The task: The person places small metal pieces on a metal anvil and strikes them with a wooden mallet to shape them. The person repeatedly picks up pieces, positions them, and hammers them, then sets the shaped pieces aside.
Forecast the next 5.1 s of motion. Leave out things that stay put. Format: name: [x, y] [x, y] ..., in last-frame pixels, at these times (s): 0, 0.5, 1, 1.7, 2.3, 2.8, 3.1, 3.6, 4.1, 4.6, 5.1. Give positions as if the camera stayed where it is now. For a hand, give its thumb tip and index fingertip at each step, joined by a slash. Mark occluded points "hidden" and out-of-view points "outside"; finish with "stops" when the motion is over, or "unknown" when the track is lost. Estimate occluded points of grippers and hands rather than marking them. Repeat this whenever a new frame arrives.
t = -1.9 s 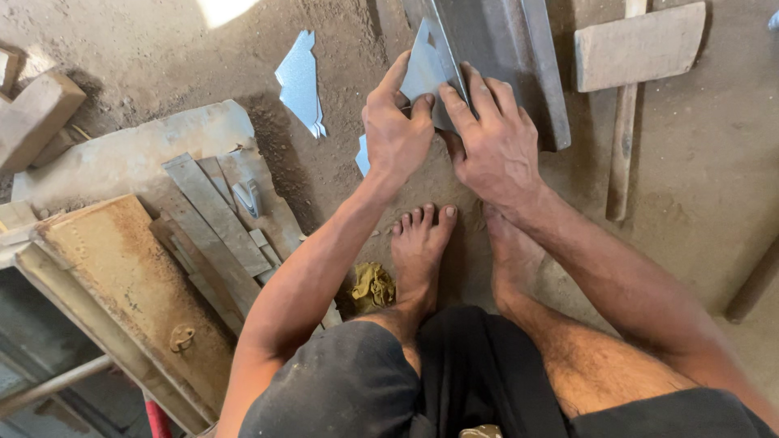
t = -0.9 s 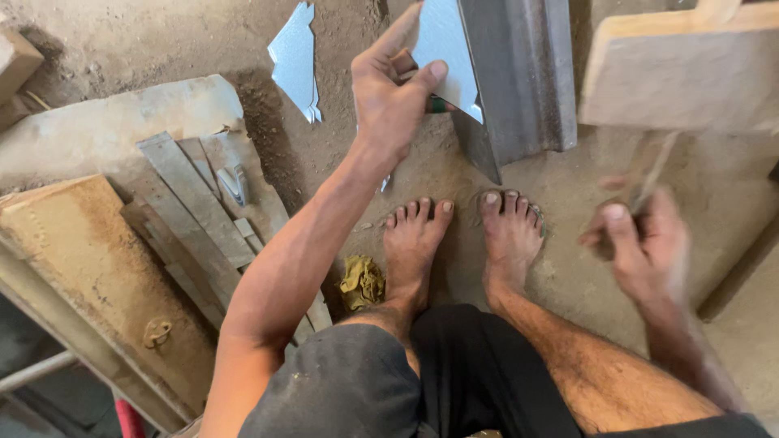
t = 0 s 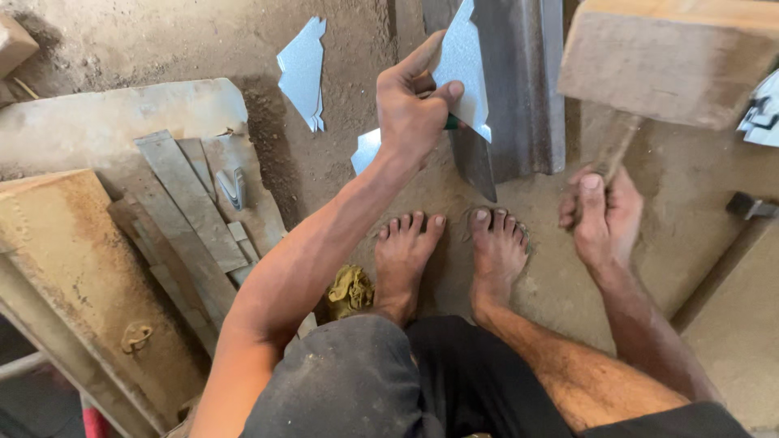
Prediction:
wooden mallet: [663, 71] [757, 256] [622, 46] [749, 253] [653, 172] [587, 117] [553, 88] [652, 224] [619, 57] [704, 225] [570, 71]
triangular sheet metal piece: [464, 67] [465, 69] [462, 70] [459, 75] [455, 76] [450, 67] [446, 72] [449, 79] [452, 75] [465, 74] [464, 76]
left hand: [458, 86]/[445, 30] [459, 88]/[450, 36] [456, 89]/[444, 38] [455, 88]/[449, 39] [453, 91]/[447, 48] [448, 78]/[442, 58] [445, 81]/[438, 65] [447, 85]/[438, 70] [452, 89]/[439, 71] [467, 89]/[436, 50] [468, 97]/[436, 48]
right hand: [596, 179]/[580, 189] [666, 200]/[636, 203] [640, 183]/[621, 193] [651, 205]/[626, 214] [696, 187]/[655, 202] [664, 210]/[636, 218] [585, 179]/[570, 192] [667, 180]/[625, 190] [593, 163]/[571, 174] [711, 182]/[656, 189] [613, 170]/[581, 179]

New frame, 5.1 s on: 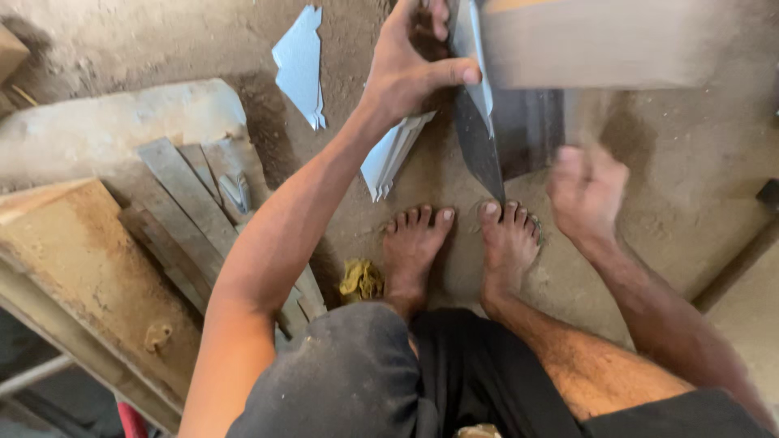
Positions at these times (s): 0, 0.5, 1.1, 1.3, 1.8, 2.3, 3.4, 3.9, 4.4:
wooden mallet: [590, 46] [741, 176] [749, 104] [755, 9] [680, 59] stops
triangular sheet metal piece: [472, 58] [476, 57] [480, 52] [481, 53] [394, 126] hidden hidden hidden hidden
triangular sheet metal piece: [298, 64] [298, 64] [298, 64] [298, 64] [298, 64] [311, 31] [448, 61] [442, 64] [439, 60]
left hand: [477, 82]/[441, 28] [480, 73]/[441, 25] [487, 72]/[449, 16] [492, 69]/[457, 17] [397, 147]/[379, 96] [322, 61]/[291, 26] [440, 92]/[429, 29] [433, 92]/[420, 28] [426, 84]/[414, 32]
right hand: [633, 157]/[598, 165] [677, 187]/[620, 194] [681, 142]/[624, 163] [658, 144]/[619, 173] [625, 179]/[644, 170] [626, 173]/[644, 167] [448, 135]/[459, 73] [450, 129]/[456, 77] [452, 126]/[456, 76]

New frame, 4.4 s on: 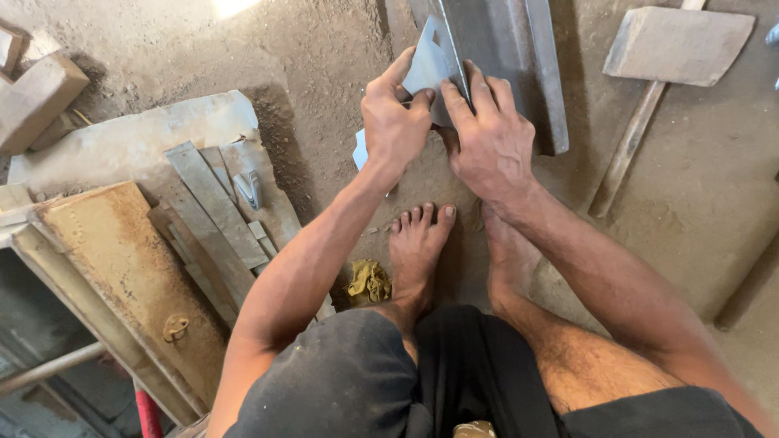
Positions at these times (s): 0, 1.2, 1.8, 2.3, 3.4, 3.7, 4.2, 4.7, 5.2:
wooden mallet: [676, 50] [626, 53] [695, 34] outside [776, 223] [766, 140] [751, 25] outside outside
triangular sheet metal piece: [427, 63] [455, 61] [459, 61] [461, 55] [460, 64] [459, 65] [452, 57] [455, 62] [454, 66]
left hand: [424, 93]/[411, 48] [459, 69]/[437, 9] [459, 75]/[441, 20] [462, 77]/[450, 24] [463, 79]/[448, 30] [460, 79]/[448, 33] [462, 71]/[452, 40] [463, 73]/[453, 55] [466, 76]/[456, 59]
right hand: [450, 130]/[449, 81] [598, 199]/[592, 193] [610, 161]/[612, 170] outside/[743, 208] outside/[758, 192] outside/[728, 172] [708, 175]/[681, 196] [697, 190]/[684, 197] [739, 199]/[707, 180]

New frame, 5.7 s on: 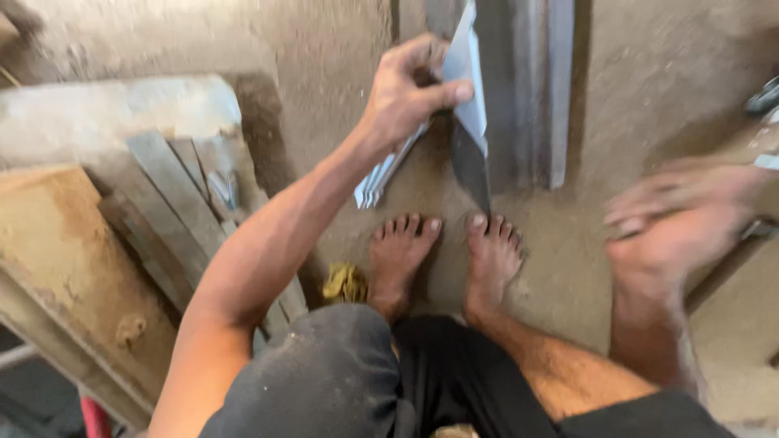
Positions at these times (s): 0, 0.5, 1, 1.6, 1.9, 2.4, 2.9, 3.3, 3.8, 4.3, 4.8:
wooden mallet: [736, 176] [718, 254] [654, 77] [703, 249] [662, 243] [667, 65] [683, 86] [642, 107] [645, 104] stops
triangular sheet metal piece: [466, 73] [472, 74] [471, 79] [470, 81] [469, 81] [470, 77] [472, 75] [396, 107] hidden hidden hidden
stack of bent metal pieces: [380, 176] [380, 176] [380, 176] [380, 176] [380, 176] [380, 176] [380, 176] [380, 176] [397, 147] [376, 129] [290, 60]
left hand: [473, 89]/[460, 68] [473, 87]/[447, 46] [476, 91]/[443, 48] [472, 91]/[438, 56] [473, 91]/[440, 54] [472, 98]/[438, 53] [489, 87]/[450, 46] [400, 141]/[383, 90] [378, 149]/[402, 132] [370, 143]/[395, 136] [340, 89]/[288, 68]
right hand: [684, 179]/[654, 184] outside/[713, 223] [676, 206]/[621, 202] [704, 220]/[662, 238] [720, 212]/[662, 224] [628, 175]/[590, 192] [616, 194]/[605, 210] [602, 206]/[626, 197] [595, 194]/[620, 188] [596, 186]/[618, 184] [598, 188]/[622, 186]

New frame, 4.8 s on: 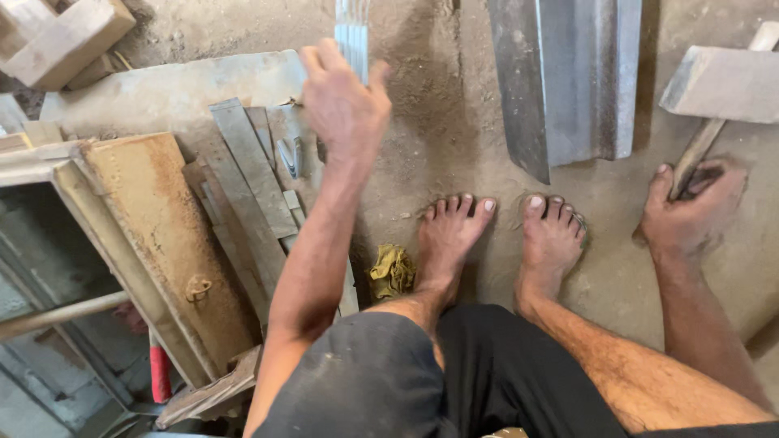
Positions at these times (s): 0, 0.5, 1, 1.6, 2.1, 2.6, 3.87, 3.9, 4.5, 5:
wooden mallet: [728, 88] [726, 85] [727, 85] [727, 89] [740, 86] [778, 64] outside outside outside [774, 96]
stack of bent metal pieces: [353, 43] [391, 62] stops
small bunch of metal pieces: hidden [353, 97] [360, 127] [379, 91] [359, 80] stops
triangular sheet metal piece: hidden hidden hidden hidden [343, 82] [365, 77] [515, 35] [514, 34] [520, 30] [521, 31]
left hand: [396, 77]/[349, 58] [358, 85]/[331, 50] [344, 71]/[341, 71] [390, 124]/[364, 71] [366, 96]/[351, 72] [392, 78]/[384, 52] [520, 68]/[528, 33] [520, 67]/[528, 33] [516, 72]/[525, 40] [518, 71]/[522, 40]
right hand: [668, 187]/[696, 183] [672, 183]/[702, 176] [674, 182]/[706, 171] [676, 187]/[706, 176] [679, 185]/[713, 175] [749, 179]/[766, 161] [717, 285]/[703, 246] [677, 253]/[677, 232] [638, 228]/[634, 227] [647, 205]/[641, 217]

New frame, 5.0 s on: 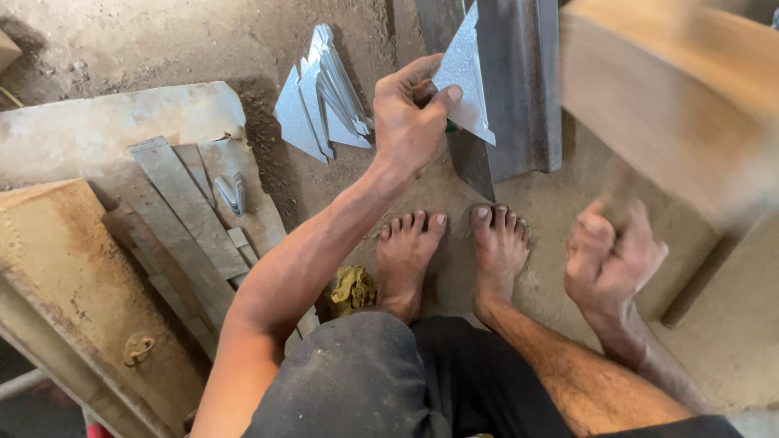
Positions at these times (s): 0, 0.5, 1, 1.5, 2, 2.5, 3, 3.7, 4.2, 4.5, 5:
wooden mallet: [669, 109] [603, 56] [593, 95] [608, 104] [570, 110] [750, 211] [554, 90] [704, 87] [593, 38] [577, 88] [564, 89]
triangular sheet metal piece: [466, 78] [465, 76] [460, 86] [421, 180] stops
triangular sheet metal piece: hidden hidden hidden [299, 96] [414, 76] [464, 74] [463, 72] [465, 73] [464, 72] [419, 133] [419, 133]
left hand: [456, 90]/[457, 60] [457, 88]/[457, 56] [455, 92]/[457, 61] [313, 130]/[272, 87] [404, 100]/[402, 76] [456, 82]/[459, 52] [456, 86]/[458, 57] [458, 85]/[457, 60] [458, 94]/[458, 72] [348, 132]/[313, 93] [321, 133]/[285, 88]
right hand: [581, 208]/[576, 217] [575, 195]/[571, 200] [567, 192]/[566, 195] [585, 204]/[575, 225] [563, 212]/[559, 231] [622, 233]/[601, 223] [554, 205]/[564, 210] [598, 200]/[580, 211] [564, 171]/[564, 204] [562, 194]/[556, 219] [555, 195]/[553, 218]

